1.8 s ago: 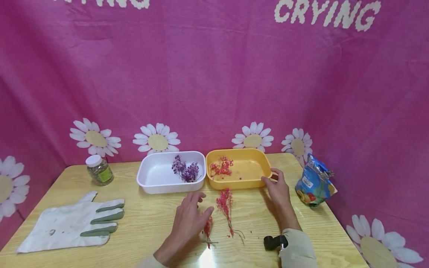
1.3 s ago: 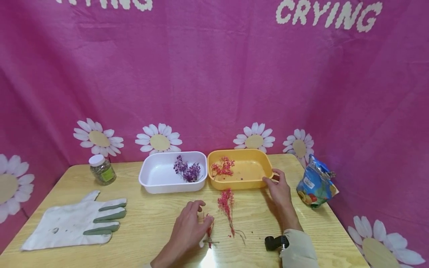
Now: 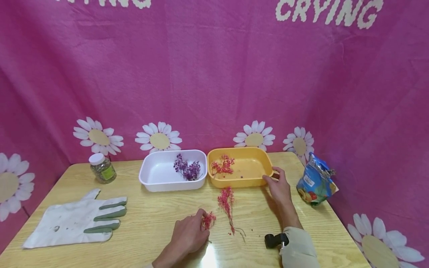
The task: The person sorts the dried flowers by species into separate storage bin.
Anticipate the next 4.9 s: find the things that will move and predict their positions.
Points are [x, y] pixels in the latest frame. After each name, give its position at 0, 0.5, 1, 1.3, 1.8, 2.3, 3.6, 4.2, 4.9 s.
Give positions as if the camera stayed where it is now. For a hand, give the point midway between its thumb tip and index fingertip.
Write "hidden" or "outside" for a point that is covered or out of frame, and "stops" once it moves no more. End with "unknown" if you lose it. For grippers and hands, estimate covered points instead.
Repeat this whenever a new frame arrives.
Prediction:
small red dried flower sprig: [208, 221] [209, 214] [209, 204] [209, 198] [209, 185] [212, 172] [223, 170] stops
left hand: [209, 220] [209, 213] [210, 203] [211, 197] [211, 185] [212, 175] [222, 164] [222, 177] [223, 192]

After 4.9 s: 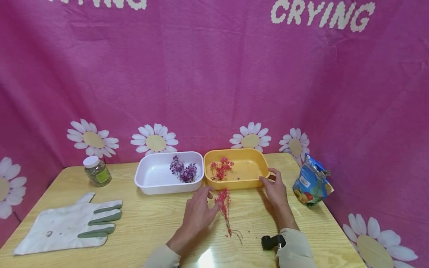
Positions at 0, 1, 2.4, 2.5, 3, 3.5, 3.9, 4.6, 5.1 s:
large red dried flower sprig: [225, 206] [225, 206] [223, 197] [224, 195] [223, 182] [219, 172] [220, 163] [229, 155] [240, 175]
left hand: [220, 194] [230, 208] [218, 204] [219, 202] [219, 193] [216, 179] [216, 171] [226, 162] [225, 164]

